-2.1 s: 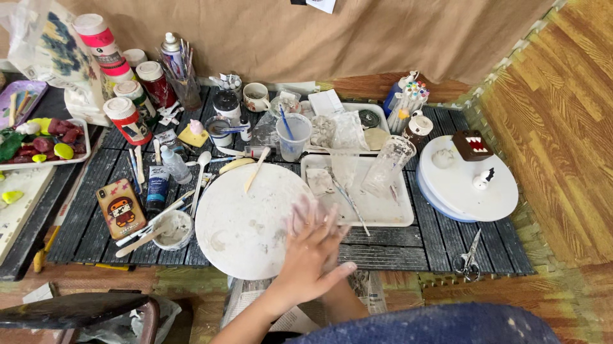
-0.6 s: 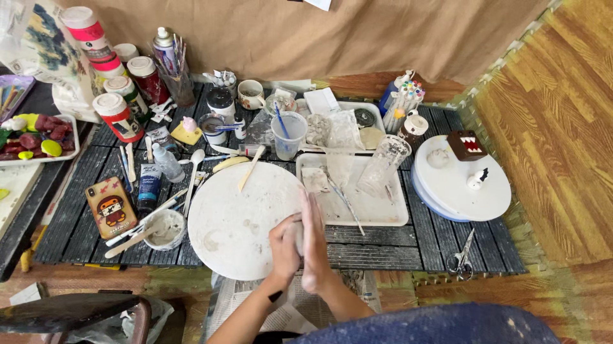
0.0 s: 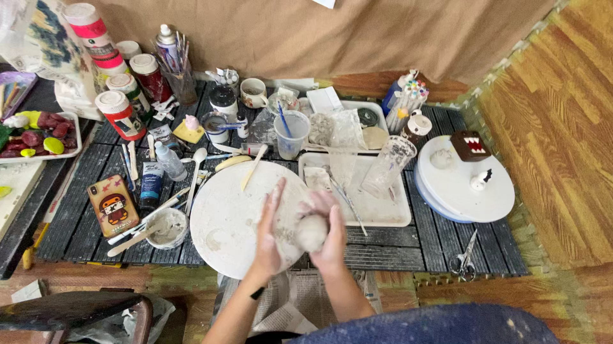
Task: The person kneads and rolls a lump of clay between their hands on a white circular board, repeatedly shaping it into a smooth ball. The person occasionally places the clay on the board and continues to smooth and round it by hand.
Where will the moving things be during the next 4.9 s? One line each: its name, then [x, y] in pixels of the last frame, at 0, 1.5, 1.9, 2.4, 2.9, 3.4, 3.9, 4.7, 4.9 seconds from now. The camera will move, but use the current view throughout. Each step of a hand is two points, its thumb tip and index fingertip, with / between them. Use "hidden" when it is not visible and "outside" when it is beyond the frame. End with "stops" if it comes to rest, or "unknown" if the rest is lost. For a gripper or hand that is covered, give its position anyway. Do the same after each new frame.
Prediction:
grey clay ball: [311, 233] [282, 228] [317, 217] [272, 217] [311, 221] [272, 214] [306, 214] [298, 229] [279, 221]
left hand: [286, 217]/[284, 183] [271, 211]/[288, 207] [306, 233]/[283, 193] [261, 196]/[276, 205] [275, 205]/[281, 184] [276, 216]/[278, 199] [280, 214]/[286, 192] [280, 219]/[278, 195] [259, 206]/[277, 194]
right hand: [331, 209]/[317, 194] [315, 233]/[320, 187] [334, 196]/[316, 210] [317, 217]/[324, 171] [323, 202]/[312, 208] [331, 198]/[316, 180] [311, 207]/[307, 197] [315, 199]/[300, 208] [297, 225]/[283, 206]

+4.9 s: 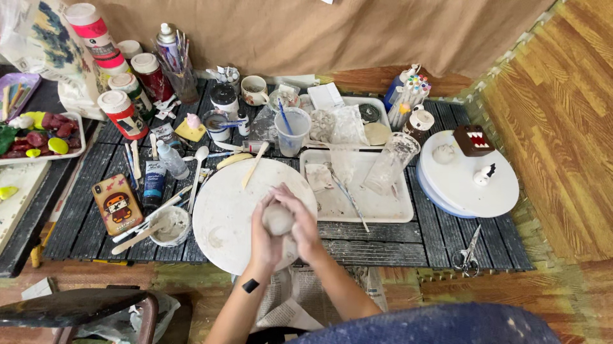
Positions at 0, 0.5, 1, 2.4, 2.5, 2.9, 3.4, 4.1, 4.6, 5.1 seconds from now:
grey clay ball: [278, 220] [286, 226] [273, 223] [277, 219] [278, 220] [256, 217] [252, 231] [252, 236] [252, 239] [275, 221]
left hand: [258, 206]/[276, 193] [274, 210]/[287, 194] [261, 207]/[283, 200] [246, 227]/[237, 210] [250, 230]/[239, 211] [236, 225]/[242, 212] [218, 237]/[230, 216] [198, 259]/[215, 208] [193, 264]/[213, 207] [167, 270]/[199, 211]
right hand: [296, 224]/[282, 205] [295, 213]/[296, 182] [318, 213]/[314, 173] [273, 217]/[265, 201] [272, 215]/[263, 195] [249, 210]/[248, 190] [240, 231]/[241, 206] [234, 241]/[231, 208] [244, 251]/[241, 216] [270, 202]/[262, 179]

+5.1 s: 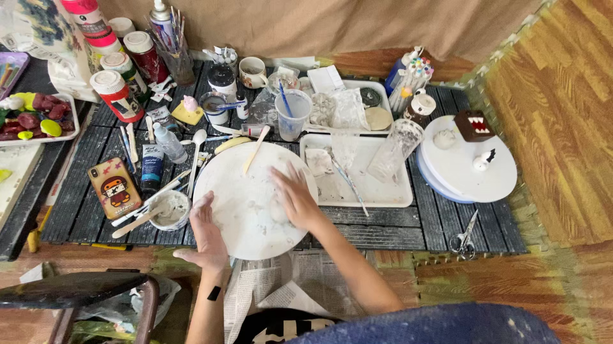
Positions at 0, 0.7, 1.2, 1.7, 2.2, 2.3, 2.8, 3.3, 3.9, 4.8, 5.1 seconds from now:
grey clay ball: [281, 207] hidden hidden [228, 205] hidden hidden hidden hidden [291, 204] [289, 213] [293, 220]
flat wooden sculpting tool: [256, 150] [256, 150] [256, 150] [245, 155] [222, 148] stops
left hand: [175, 254]/[205, 196] [176, 255]/[201, 196] [172, 254]/[197, 204] [171, 254]/[194, 208] [198, 250]/[205, 208] [215, 248]/[216, 208] [227, 254]/[221, 215] [203, 253]/[194, 216] [261, 224]/[247, 200] [280, 245]/[272, 198] [285, 210]/[283, 186]
right hand: [276, 188]/[268, 165] [260, 213]/[243, 194] [226, 190]/[227, 163] [221, 193]/[227, 167] [255, 182]/[261, 168] [236, 187]/[241, 166] [271, 179]/[277, 165] [270, 204]/[271, 175] [315, 180]/[290, 189] [316, 192]/[297, 209] [317, 196]/[295, 215]

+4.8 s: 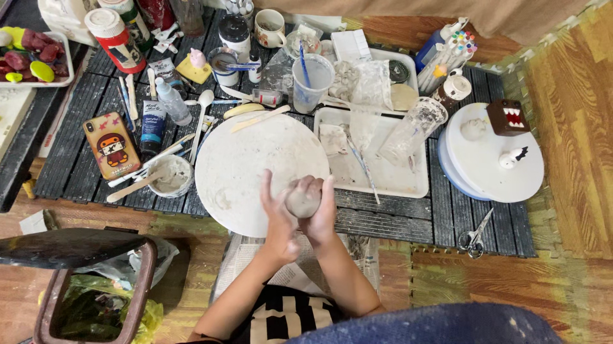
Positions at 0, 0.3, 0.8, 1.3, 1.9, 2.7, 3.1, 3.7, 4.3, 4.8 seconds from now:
grey clay ball: [304, 201] [306, 206] [297, 201] [310, 197] [290, 196] [285, 228] [292, 235] [297, 214] [301, 199] [283, 198]
left hand: [294, 239]/[288, 184] [300, 197]/[299, 169] [307, 202]/[306, 184] [312, 211]/[303, 177] [298, 202]/[287, 176] [242, 233]/[270, 173] [240, 243]/[266, 174] [227, 189]/[275, 141] [231, 207]/[255, 146] [254, 188]/[280, 164]
right hand: [334, 177]/[312, 195] [334, 182]/[309, 200] [347, 197]/[325, 159] [332, 174]/[307, 180] [297, 181]/[285, 163] [280, 220]/[282, 191] [302, 257]/[287, 173] [257, 273]/[265, 194] [338, 177]/[308, 165] [345, 189]/[334, 153]

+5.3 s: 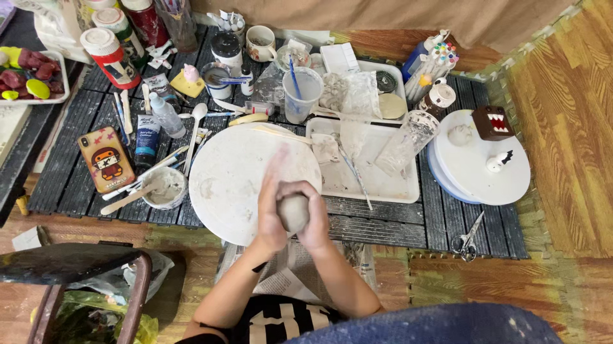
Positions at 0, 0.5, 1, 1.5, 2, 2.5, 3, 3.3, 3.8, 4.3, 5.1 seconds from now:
grey clay ball: [293, 212] [282, 220] [286, 208] [280, 205] [278, 208] [282, 205] [277, 199] [268, 203] [298, 203] [273, 196] [288, 218]
left hand: [271, 198]/[274, 156] [252, 205]/[271, 139] [249, 176]/[275, 152] [248, 182]/[278, 183] [245, 190]/[274, 192] [253, 191]/[277, 192] [245, 184]/[267, 184] [242, 181]/[270, 173] [261, 213]/[244, 158] [279, 189]/[280, 166] [238, 200]/[267, 161]
right hand: [330, 189]/[300, 190] [321, 237]/[306, 166] [345, 202]/[315, 162] [279, 219]/[288, 181] [293, 197]/[284, 192] [288, 195]/[284, 186] [301, 194]/[286, 174] [317, 184]/[309, 157] [315, 177]/[295, 187] [354, 220]/[333, 160] [313, 190]/[287, 208]

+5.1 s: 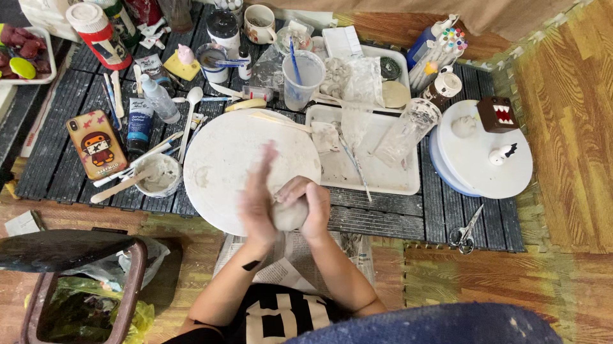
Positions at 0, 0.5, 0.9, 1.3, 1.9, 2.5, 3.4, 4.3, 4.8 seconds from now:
grey clay ball: [289, 213] [290, 198] [294, 204] [291, 199] [313, 199] [296, 211] [303, 202] [281, 210] [309, 215]
left hand: [237, 194]/[268, 152] [296, 184]/[304, 165] [274, 179]/[300, 168] [281, 185]/[288, 178] [303, 208]/[302, 179] [261, 194]/[273, 162] [266, 192]/[283, 171] [250, 214]/[260, 162] [290, 212]/[309, 166]
right hand: [316, 184]/[288, 201] [310, 183]/[293, 196] [346, 171]/[321, 170] [308, 194]/[299, 166] [325, 173]/[300, 173] [318, 183]/[293, 199] [334, 199]/[306, 190] [314, 190]/[273, 183] [337, 227]/[342, 165]

